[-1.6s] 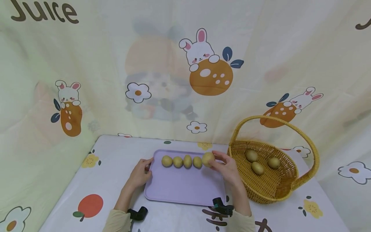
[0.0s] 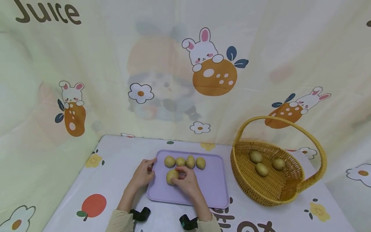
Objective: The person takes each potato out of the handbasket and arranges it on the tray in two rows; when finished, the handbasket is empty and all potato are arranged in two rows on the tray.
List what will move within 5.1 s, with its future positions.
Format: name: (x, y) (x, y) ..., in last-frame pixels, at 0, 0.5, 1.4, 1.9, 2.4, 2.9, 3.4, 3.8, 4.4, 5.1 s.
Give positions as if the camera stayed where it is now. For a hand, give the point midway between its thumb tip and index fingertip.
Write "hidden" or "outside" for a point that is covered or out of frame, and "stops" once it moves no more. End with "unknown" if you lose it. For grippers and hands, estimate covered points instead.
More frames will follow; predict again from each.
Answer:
right hand: (180, 172) (178, 171) (178, 169) (184, 165) (201, 155) (216, 149) (236, 146) (254, 148) (271, 159) (267, 164)

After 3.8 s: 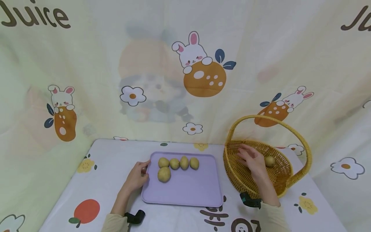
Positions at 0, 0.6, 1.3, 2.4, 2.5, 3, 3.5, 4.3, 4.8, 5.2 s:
yellow potato: (253, 167) (253, 167) (252, 166) (250, 163) (250, 163) (240, 167) (217, 167) (183, 172) (180, 171) (179, 173)
right hand: (246, 146) (262, 156) (258, 161) (257, 159) (256, 159) (247, 163) (223, 163) (191, 169) (187, 169) (185, 172)

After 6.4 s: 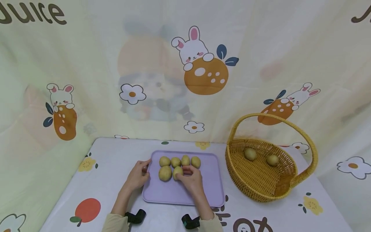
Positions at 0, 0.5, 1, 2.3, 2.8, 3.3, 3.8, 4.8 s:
right hand: (186, 170) (189, 168) (198, 163) (228, 143) (244, 143) (259, 142) (259, 145) (252, 149)

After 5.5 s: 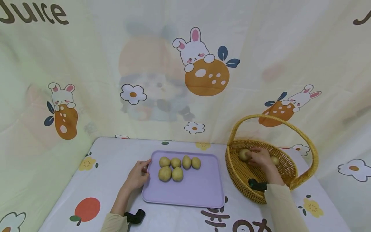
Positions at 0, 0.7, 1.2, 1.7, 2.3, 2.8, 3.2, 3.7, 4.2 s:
yellow potato: (245, 155) (246, 151) (242, 151) (235, 154) (220, 159) (204, 167) (197, 172) (193, 173) (190, 174)
right hand: (251, 150) (253, 147) (250, 147) (243, 149) (228, 155) (213, 163) (206, 166) (201, 169) (198, 169)

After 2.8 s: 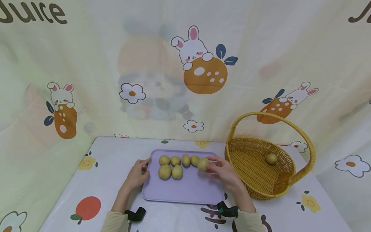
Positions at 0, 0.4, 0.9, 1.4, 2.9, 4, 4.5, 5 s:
yellow potato: (203, 165) (197, 170) (193, 171) (190, 172) stops
yellow potato: (271, 159) (271, 159) (271, 159) (271, 159) (271, 159) hidden (270, 159) (264, 161)
right hand: (212, 161) (206, 164) (201, 167) (197, 167) (214, 157) (271, 146) (274, 150) (271, 151)

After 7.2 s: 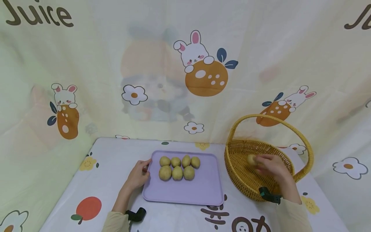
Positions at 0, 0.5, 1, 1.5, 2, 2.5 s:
yellow potato: (253, 160) (238, 156) (210, 158) (202, 167) (200, 172) (200, 172)
right hand: (257, 156) (244, 152) (218, 154) (210, 163) (208, 168) (209, 168)

